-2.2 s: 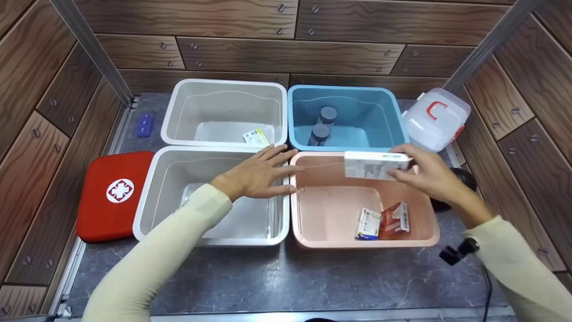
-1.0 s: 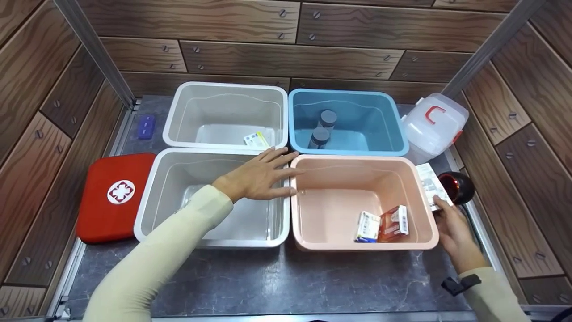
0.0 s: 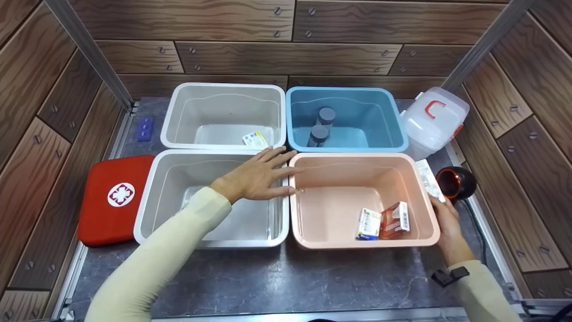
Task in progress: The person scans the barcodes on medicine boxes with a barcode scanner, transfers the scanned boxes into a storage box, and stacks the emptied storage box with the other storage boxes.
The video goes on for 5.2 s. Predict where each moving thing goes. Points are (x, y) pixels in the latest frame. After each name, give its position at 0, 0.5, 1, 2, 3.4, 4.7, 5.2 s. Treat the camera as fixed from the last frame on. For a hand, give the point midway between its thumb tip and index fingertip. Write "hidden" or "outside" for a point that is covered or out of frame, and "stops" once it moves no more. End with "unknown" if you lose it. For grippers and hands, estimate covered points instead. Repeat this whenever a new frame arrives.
large white and green medicine box: (430, 180) (428, 177) (425, 170) hidden (258, 111) (215, 136) (215, 136)

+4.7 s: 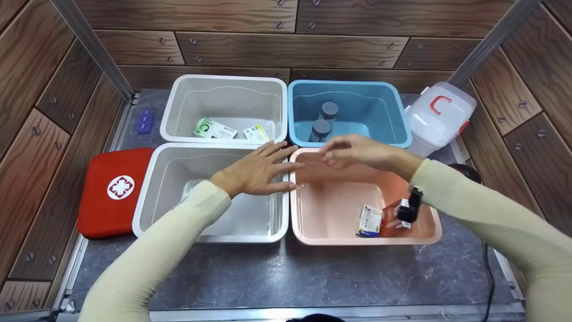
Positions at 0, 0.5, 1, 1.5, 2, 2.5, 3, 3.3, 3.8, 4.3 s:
red and orange medicine box: (393, 217) (393, 217) (391, 221) (375, 192) (375, 157) (374, 161) (394, 151) (436, 134) (457, 168) (445, 182)
right hand: (331, 160) (378, 209) (399, 222) (389, 190) (389, 161) (384, 162) (403, 146) (449, 130) (470, 162) (453, 183)

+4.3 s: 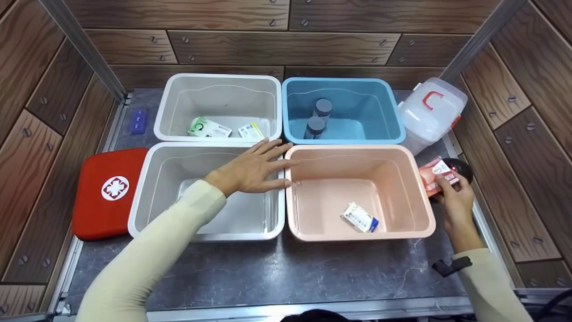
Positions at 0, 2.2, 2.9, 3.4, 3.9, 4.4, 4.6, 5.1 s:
red and orange medicine box: (437, 175) (424, 177) hidden hidden (367, 78) (302, 80) (282, 90) (255, 111)
right hand: (446, 177) (427, 185) unknown

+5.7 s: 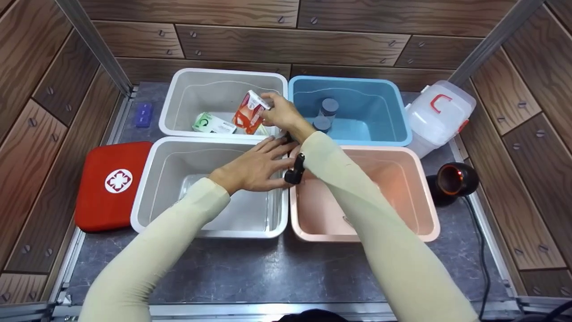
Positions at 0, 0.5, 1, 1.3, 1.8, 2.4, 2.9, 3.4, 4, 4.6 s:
red and orange medicine box: (251, 112) (251, 124) stops
small white and blue medicine box: (362, 220) (362, 220) (362, 220) (362, 220) (362, 220) (368, 222) (358, 180) (397, 152) (469, 154) (450, 182)
right hand: (270, 110) (285, 120) (323, 165) (335, 199) (355, 216) (366, 217) (365, 185) (405, 148) (484, 152) (461, 179)

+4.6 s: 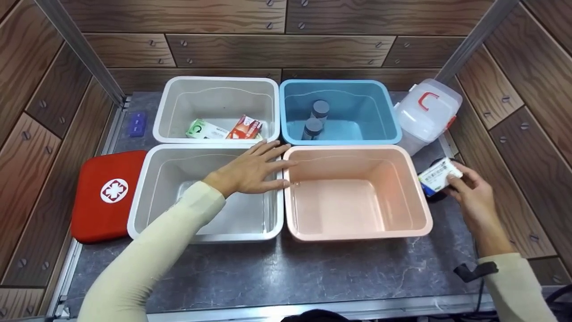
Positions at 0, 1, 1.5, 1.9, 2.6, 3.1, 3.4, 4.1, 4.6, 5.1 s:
small white and blue medicine box: (439, 176) (426, 183) (432, 162) (433, 136) (364, 81) (295, 69) (258, 68) (220, 108) (185, 132) (185, 132)
right hand: (450, 174) (433, 186) (447, 161) (448, 135) (382, 85) (316, 73) (278, 72) (238, 109) (234, 121) (261, 101)

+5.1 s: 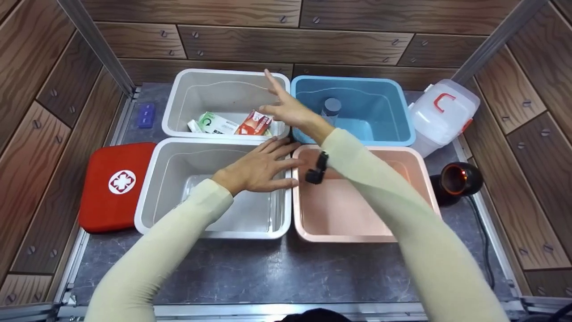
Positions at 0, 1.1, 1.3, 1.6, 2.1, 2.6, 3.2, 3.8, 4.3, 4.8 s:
pink plastic storage box: (366, 194) (366, 194) (366, 194) (366, 194) (366, 194) (366, 195) (370, 188) (387, 178) (387, 154) (350, 144)
left hand: (308, 175) (310, 176) (310, 176) (310, 176) (310, 155) (310, 154) (314, 144) (320, 131) (309, 99) (273, 87)
right hand: (272, 97) (406, 145) (421, 158) (433, 177) (436, 192) (437, 198) (443, 195) (470, 180) (479, 154) (449, 143)

